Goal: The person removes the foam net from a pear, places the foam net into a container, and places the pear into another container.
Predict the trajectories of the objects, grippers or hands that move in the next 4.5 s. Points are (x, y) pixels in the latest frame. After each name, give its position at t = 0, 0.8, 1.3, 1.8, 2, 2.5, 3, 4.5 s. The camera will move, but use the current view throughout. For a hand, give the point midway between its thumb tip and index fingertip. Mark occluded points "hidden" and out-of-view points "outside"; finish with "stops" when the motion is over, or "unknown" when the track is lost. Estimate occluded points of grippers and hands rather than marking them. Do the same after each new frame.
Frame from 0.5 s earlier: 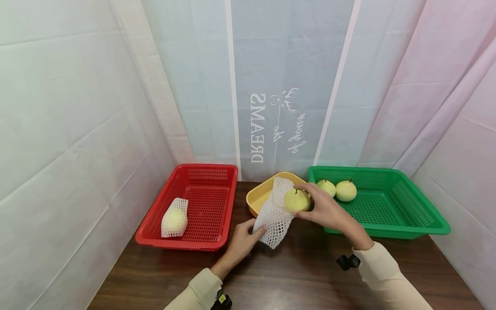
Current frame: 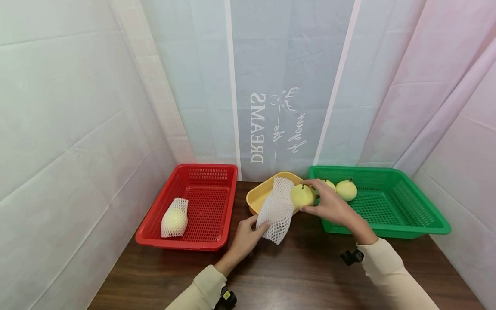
yellow-green pear: (302, 196) (313, 187) (321, 182) (331, 178) (334, 178) (344, 175) (355, 173) (366, 181)
white foam net: (275, 220) (279, 210) (280, 204) (281, 201) (281, 198) (282, 195) stops
left hand: (274, 224) (280, 214) (281, 209) (282, 204) (282, 203) (282, 200) stops
right hand: (306, 196) (316, 187) (324, 182) (334, 177) (338, 175) (349, 172) (362, 169) (375, 176)

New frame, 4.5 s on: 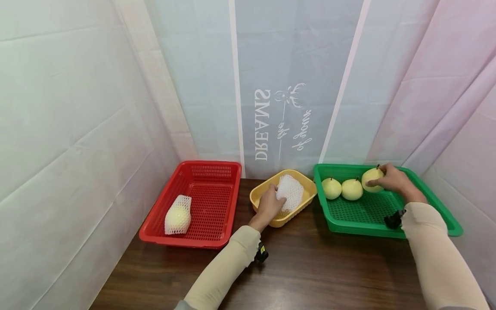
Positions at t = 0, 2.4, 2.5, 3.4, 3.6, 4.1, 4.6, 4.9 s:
yellow-green pear: (373, 180) hidden (374, 193) stops
left hand: (286, 195) (290, 206) (290, 206) (292, 201) (290, 200) stops

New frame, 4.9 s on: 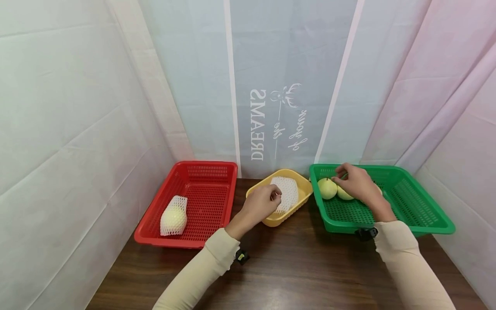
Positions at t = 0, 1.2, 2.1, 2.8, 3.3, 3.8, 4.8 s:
left hand: (283, 198) (264, 191) (236, 189) (216, 189) (203, 191) (192, 194) (184, 201)
right hand: (339, 177) (297, 188) (265, 198) (250, 203) (240, 206) (237, 209) (231, 214)

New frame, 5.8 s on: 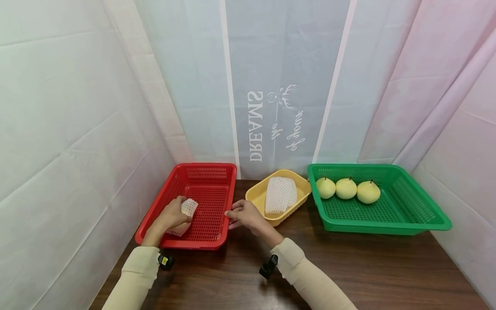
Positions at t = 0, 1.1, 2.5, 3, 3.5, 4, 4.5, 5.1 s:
yellow-green pear: (181, 218) (187, 214) (189, 210) (194, 205) (199, 202) (202, 199) (207, 196) (212, 196)
white foam net: (185, 213) (191, 210) (194, 206) (198, 202) (201, 199) (205, 195) (208, 193) (214, 192)
left hand: (190, 210) (191, 216) (194, 211) (199, 207) (203, 203) (208, 199) (213, 195) (219, 192)

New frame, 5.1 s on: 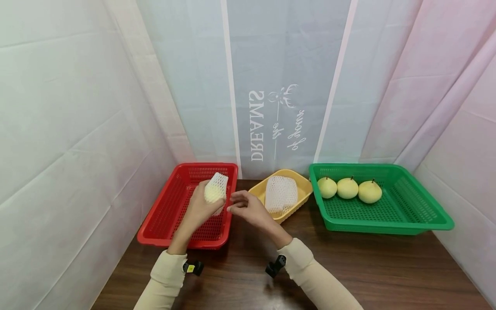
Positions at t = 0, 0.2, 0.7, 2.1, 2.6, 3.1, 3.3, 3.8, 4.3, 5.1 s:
yellow-green pear: (214, 195) (217, 194) (224, 194) (246, 198) (252, 200) (260, 203) (263, 205) (268, 211) (272, 218) (276, 231)
white foam net: (215, 190) (219, 190) (225, 190) (246, 194) (253, 196) (261, 200) (263, 202) (269, 208) (273, 215) (277, 229)
left hand: (221, 192) (224, 191) (230, 189) (249, 193) (255, 195) (265, 200) (268, 201) (272, 207) (277, 217) (281, 231)
right hand: (232, 204) (232, 203) (236, 200) (256, 201) (264, 203) (274, 206) (277, 208) (283, 212) (287, 220) (290, 233)

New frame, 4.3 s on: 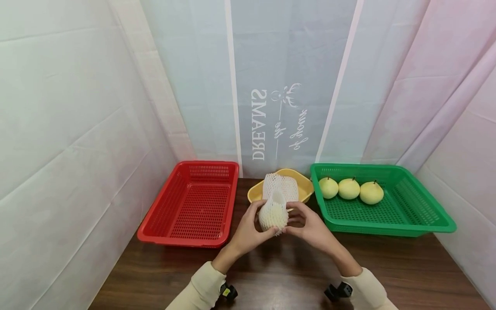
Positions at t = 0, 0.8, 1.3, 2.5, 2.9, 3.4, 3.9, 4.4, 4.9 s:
yellow-green pear: (273, 218) (277, 231) (278, 235) (278, 239) stops
white foam net: (274, 214) (278, 228) (278, 233) (278, 237) stops
left hand: (277, 217) (282, 231) (282, 236) (284, 241) stops
right hand: (288, 220) (291, 233) (291, 237) (292, 242) (292, 242) (293, 230) (290, 222) (287, 231) (287, 236)

